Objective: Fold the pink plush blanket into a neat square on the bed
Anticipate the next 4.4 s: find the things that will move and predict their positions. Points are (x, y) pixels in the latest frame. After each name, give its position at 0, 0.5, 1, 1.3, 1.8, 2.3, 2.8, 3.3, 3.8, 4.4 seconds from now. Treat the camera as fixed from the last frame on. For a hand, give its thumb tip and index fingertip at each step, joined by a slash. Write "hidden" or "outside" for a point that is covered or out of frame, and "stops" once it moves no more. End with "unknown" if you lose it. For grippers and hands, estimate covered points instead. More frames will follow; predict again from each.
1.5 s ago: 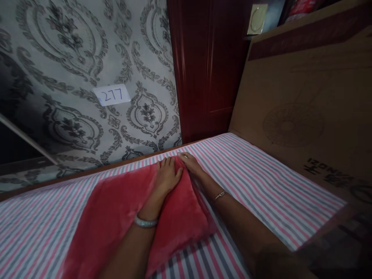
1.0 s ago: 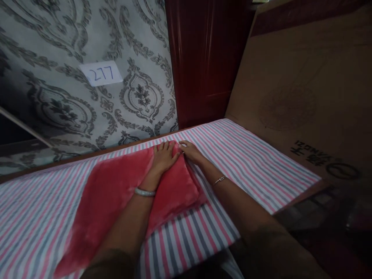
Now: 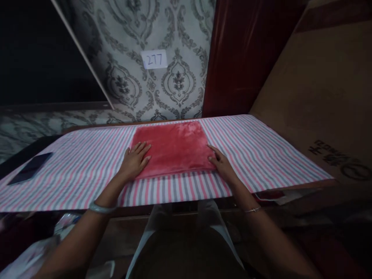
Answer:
pink plush blanket: (171, 147) (171, 150) (171, 149) (170, 149) (169, 149) (168, 157) stops
left hand: (150, 156)/(151, 146) (123, 166)/(128, 164) (135, 166)/(130, 161) (133, 166)/(130, 163) (133, 160)/(127, 153) (124, 167)/(117, 159) (158, 169)/(145, 152) (154, 157)/(155, 150) (159, 159)/(159, 156) (152, 158)/(155, 160)

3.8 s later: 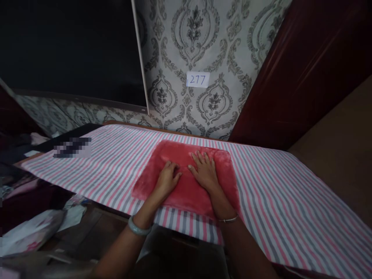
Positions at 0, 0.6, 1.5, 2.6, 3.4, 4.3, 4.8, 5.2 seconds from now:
left hand: (178, 172)/(179, 169) (173, 170)/(175, 173) (167, 202)/(172, 187) (166, 204)/(171, 186) (177, 163)/(175, 152) (161, 151)/(162, 148) (141, 150)/(140, 150) (157, 151)/(158, 147)

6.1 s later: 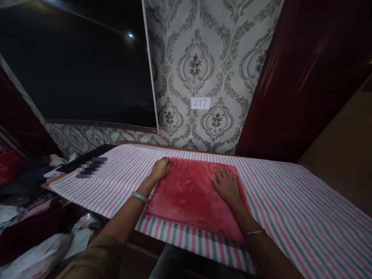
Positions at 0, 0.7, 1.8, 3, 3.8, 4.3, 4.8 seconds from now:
left hand: (169, 164)/(170, 165) (149, 165)/(145, 160) (159, 159)/(160, 162) (174, 170)/(169, 161) (172, 173)/(163, 164) (173, 177)/(170, 170) (171, 178)/(168, 170)
right hand: (213, 178)/(214, 168) (213, 178)/(214, 168) (212, 177)/(213, 167) (243, 187)/(246, 179) (239, 189)/(235, 186) (240, 194)/(237, 194) (242, 196)/(240, 195)

